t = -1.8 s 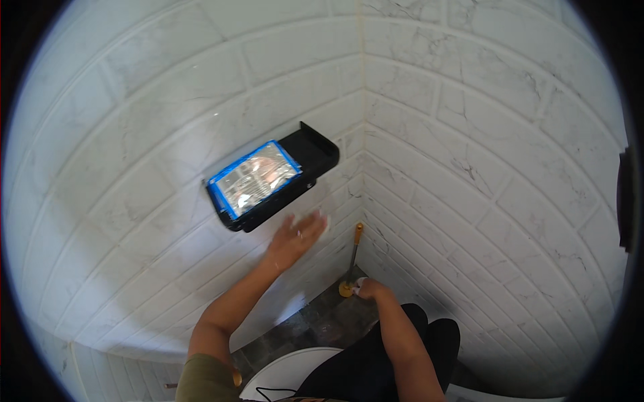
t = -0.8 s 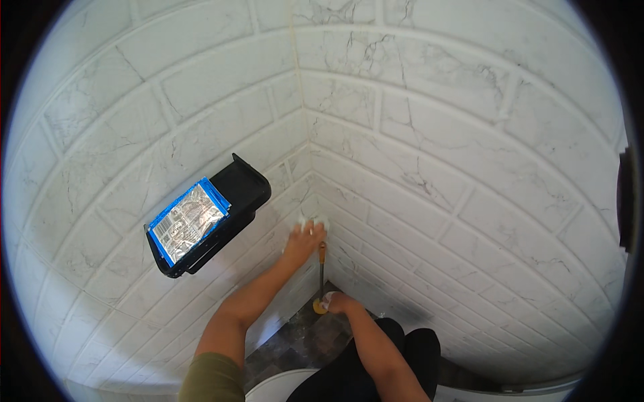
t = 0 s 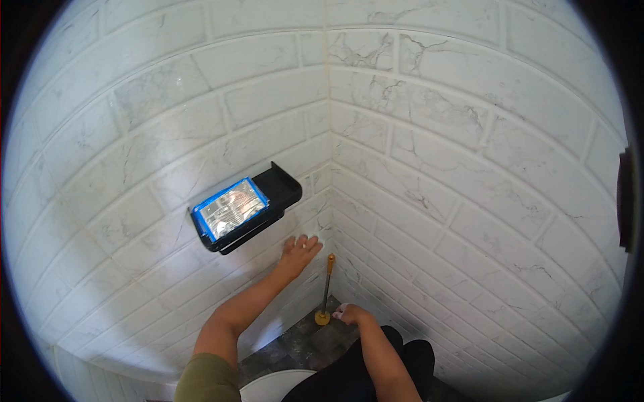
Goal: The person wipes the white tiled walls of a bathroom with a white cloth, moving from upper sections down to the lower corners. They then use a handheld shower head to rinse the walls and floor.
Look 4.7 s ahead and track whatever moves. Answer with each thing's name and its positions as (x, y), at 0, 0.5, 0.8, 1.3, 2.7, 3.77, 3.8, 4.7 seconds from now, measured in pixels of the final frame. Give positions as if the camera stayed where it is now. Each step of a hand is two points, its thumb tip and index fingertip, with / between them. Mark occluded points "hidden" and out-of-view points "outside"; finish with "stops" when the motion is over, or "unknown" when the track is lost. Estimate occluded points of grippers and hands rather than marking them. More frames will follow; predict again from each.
white soapy cloth: (310, 240) (207, 256) (233, 247) (187, 250) (95, 81) (240, 301) (244, 304) (229, 305)
left hand: (309, 251)/(318, 243) (216, 268)/(217, 255) (246, 254)/(250, 239) (186, 263)/(189, 249) (89, 115)/(89, 77) (230, 303)/(238, 297) (235, 307)/(243, 301) (206, 332)/(188, 324)
right hand: (331, 315)/(337, 314) (330, 315)/(336, 314) (336, 314)/(342, 312) (343, 318)/(350, 318) (313, 309)/(322, 303) (321, 322)/(328, 318) (321, 322)/(328, 318) (223, 305)/(239, 295)

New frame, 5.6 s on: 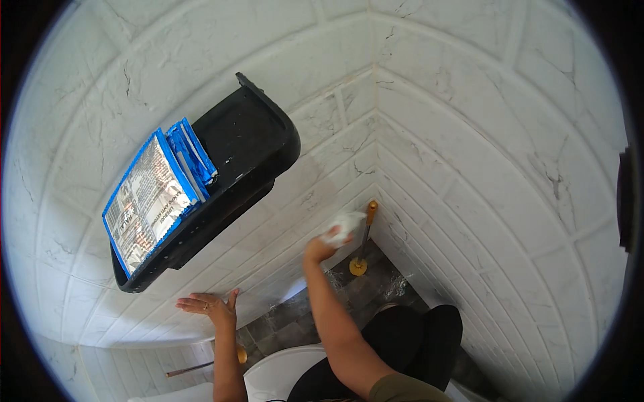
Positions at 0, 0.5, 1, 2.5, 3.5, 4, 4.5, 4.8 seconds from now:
white soapy cloth: (343, 227) (253, 297) (336, 248) (349, 155) hidden hidden hidden hidden
right hand: (337, 228)/(351, 233) (273, 265)/(282, 257) (325, 250)/(324, 249) (324, 156)/(358, 149) unknown

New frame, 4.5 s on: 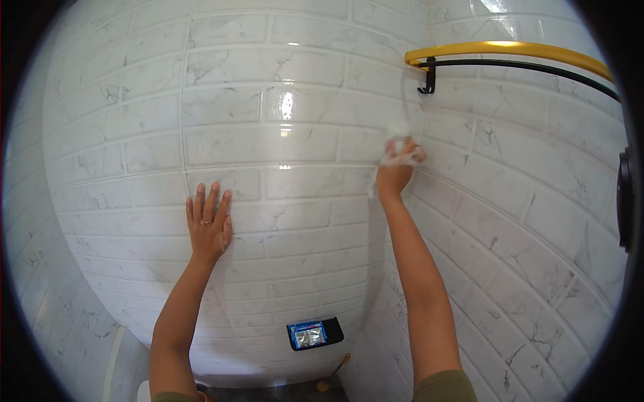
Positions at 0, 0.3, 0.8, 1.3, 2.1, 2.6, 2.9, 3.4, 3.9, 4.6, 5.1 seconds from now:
white soapy cloth: (397, 144) (274, 181) (268, 183) (275, 139) (215, 164) (192, 166) (330, 98) (366, 144) (376, 163) (395, 206) (348, 229)
right hand: (387, 150)/(401, 141) (300, 178)/(286, 161) (293, 176)/(280, 168) (301, 135)/(292, 120) (244, 152)/(226, 137) (220, 162)/(198, 151) (331, 112)/(336, 93) (358, 153)/(362, 137) (372, 180)/(380, 167) (383, 219)/(396, 213) (346, 239)/(356, 228)

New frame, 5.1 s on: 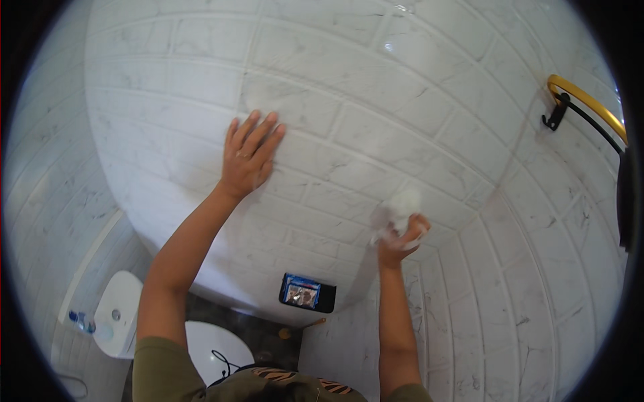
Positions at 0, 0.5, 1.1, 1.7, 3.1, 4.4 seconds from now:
white soapy cloth: (401, 211) (397, 198) (394, 203) (346, 182) (237, 278) (298, 314)
left hand: (266, 149)/(280, 126) (214, 230)/(221, 209) (183, 282)/(188, 270) (166, 284)/(171, 276) (228, 309)/(229, 303) (227, 315)/(226, 311)
right hand: (392, 219)/(409, 215) (393, 209)/(410, 201) (392, 206)/(408, 201) (335, 186)/(357, 181) (241, 281)/(239, 279) (290, 312)/(297, 317)

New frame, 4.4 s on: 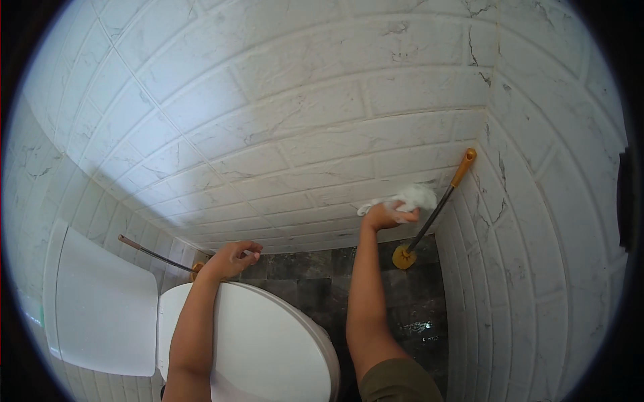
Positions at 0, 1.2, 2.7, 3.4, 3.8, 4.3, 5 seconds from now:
white soapy cloth: (409, 199) (320, 235) (294, 255) (364, 217) (386, 164) (407, 237) (337, 233)
yellow toilet brush with orange grip: (438, 209) (324, 212) (274, 239) stops
left hand: (257, 256)/(258, 251) (256, 242)/(252, 229) (255, 238)/(251, 217) (251, 244)/(251, 231) (250, 251)/(252, 238) (253, 243)/(257, 229) (257, 229)/(257, 209)
right hand: (393, 203)/(409, 207) (323, 243)/(330, 233) (304, 251)/(296, 240) (366, 219)/(372, 215) (371, 172)/(396, 169) (418, 233)/(417, 243) (330, 237)/(327, 233)

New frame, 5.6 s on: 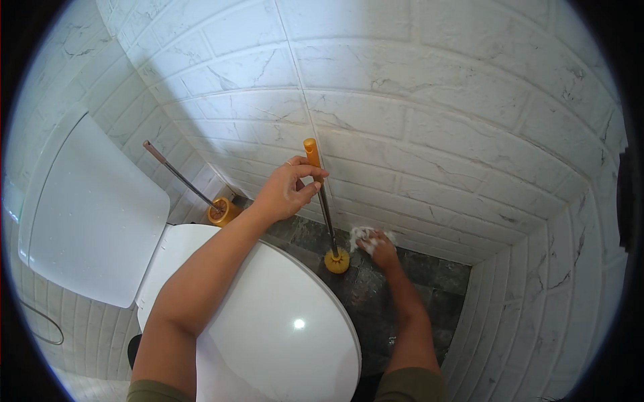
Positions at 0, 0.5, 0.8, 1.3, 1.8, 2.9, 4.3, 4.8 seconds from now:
white soapy cloth: (368, 238) (363, 192) (390, 236) (383, 224) (378, 161) (399, 214) (462, 255) (426, 248)
left hand: (316, 187)/(324, 177) (321, 194)/(328, 182) (317, 191)/(325, 180) (321, 192)/(331, 180) (322, 195)/(331, 182) (317, 200)/(327, 180) (312, 202)/(325, 179) (306, 200)/(316, 178)
right hand: (365, 245)/(354, 239) (354, 201)/(339, 191) (385, 237)/(376, 230) (381, 232)/(372, 220) (363, 168)/(363, 153) (406, 218)/(393, 205) (464, 249)/(464, 260) (425, 246)/(437, 260)

